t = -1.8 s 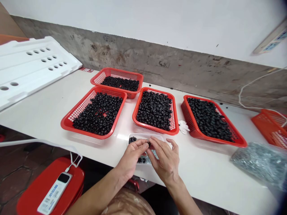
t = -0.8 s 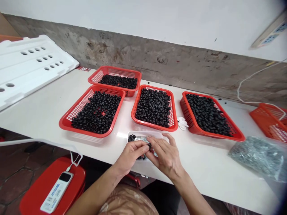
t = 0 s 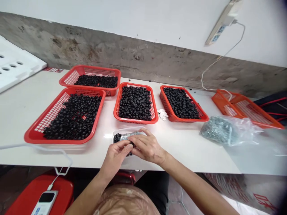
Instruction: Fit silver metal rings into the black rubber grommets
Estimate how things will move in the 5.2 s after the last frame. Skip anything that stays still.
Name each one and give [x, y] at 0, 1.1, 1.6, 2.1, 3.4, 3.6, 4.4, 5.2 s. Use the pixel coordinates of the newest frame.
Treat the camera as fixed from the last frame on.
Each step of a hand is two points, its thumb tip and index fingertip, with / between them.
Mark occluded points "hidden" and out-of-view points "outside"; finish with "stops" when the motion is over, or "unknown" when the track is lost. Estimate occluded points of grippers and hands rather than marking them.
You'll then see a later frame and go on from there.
black rubber grommet: [132, 144] hidden [120, 143] [123, 142] hidden hidden [124, 146] [119, 148]
left hand: [132, 145]/[134, 147] [114, 147]/[117, 140] [119, 144]/[122, 138] [120, 145]/[120, 142] [119, 147]/[124, 142] [120, 147]/[125, 143] [123, 147]/[123, 136] [119, 148]/[120, 146]
right hand: [130, 149]/[128, 141] [125, 142]/[124, 143] [121, 142]/[120, 143] [127, 142]/[125, 142] [132, 144]/[130, 144] [131, 145]/[130, 146] [128, 145]/[123, 145] [123, 144]/[124, 147]

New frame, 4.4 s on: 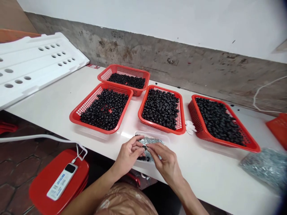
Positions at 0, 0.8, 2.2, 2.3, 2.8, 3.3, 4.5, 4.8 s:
left hand: [145, 148]/[144, 137] [140, 148]/[142, 146] [149, 148]/[149, 147] [149, 148]/[149, 148] [149, 151]/[148, 150] [150, 150]/[148, 149] [146, 153]/[149, 142] [146, 152]/[148, 141]
right hand: [151, 148]/[145, 146] [141, 145]/[141, 147] [153, 150]/[149, 147] [154, 152]/[148, 147] [152, 150]/[147, 146] [152, 151]/[148, 148] [152, 151]/[149, 153] [152, 150]/[149, 152]

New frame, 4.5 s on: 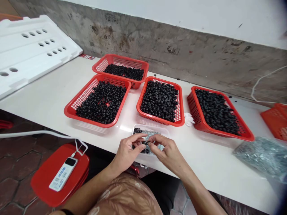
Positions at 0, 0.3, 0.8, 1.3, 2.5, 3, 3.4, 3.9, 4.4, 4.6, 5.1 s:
left hand: [145, 145]/[147, 135] [145, 145]/[147, 134] [145, 145]/[148, 134] [146, 144]/[148, 133] [150, 141]/[148, 132] [151, 141]/[152, 139] [149, 141]/[150, 140] [150, 140]/[151, 141] [152, 144]/[154, 145] [154, 144]/[155, 144] [153, 150]/[155, 147]
right hand: [151, 143]/[148, 145] [151, 142]/[148, 145] [151, 142]/[149, 145] [152, 142]/[150, 145] [150, 143]/[148, 134] [150, 143]/[148, 135] [155, 143]/[145, 136] [147, 143]/[146, 133] [147, 149]/[145, 137] [148, 148]/[147, 138] [147, 150]/[146, 141]

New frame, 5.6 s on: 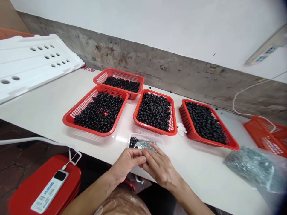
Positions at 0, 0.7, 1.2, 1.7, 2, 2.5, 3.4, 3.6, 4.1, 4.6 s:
left hand: [148, 159]/[149, 162] [131, 152]/[132, 151] [125, 139]/[124, 138] [125, 140]/[124, 137] [125, 140]/[125, 137] [121, 142]/[125, 138] [125, 141]/[126, 139] stops
right hand: [144, 162]/[141, 152] [174, 137]/[170, 135] [173, 154]/[169, 153] [172, 155]/[168, 153] [171, 155]/[167, 154] [170, 156]/[167, 154] [169, 158]/[166, 155] stops

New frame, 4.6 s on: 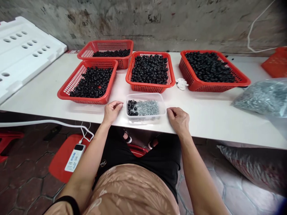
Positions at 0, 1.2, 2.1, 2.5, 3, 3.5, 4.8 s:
left hand: [122, 105]/[124, 104] [119, 106]/[123, 104] [139, 80]/[141, 78] [135, 84]/[138, 80] [135, 85]/[139, 82] [135, 85]/[139, 82] [137, 85]/[140, 81]
right hand: [169, 110]/[167, 110] [145, 104]/[144, 105] [138, 77]/[140, 85] [137, 95]/[136, 97] [140, 102]/[137, 104] [139, 104]/[136, 104] [139, 83]/[140, 92]

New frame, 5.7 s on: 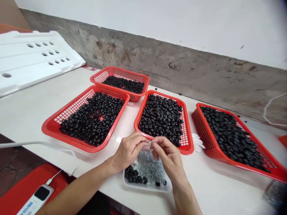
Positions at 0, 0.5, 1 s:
right hand: [154, 143]/[152, 144] [152, 145]/[151, 153] [151, 145]/[148, 144]

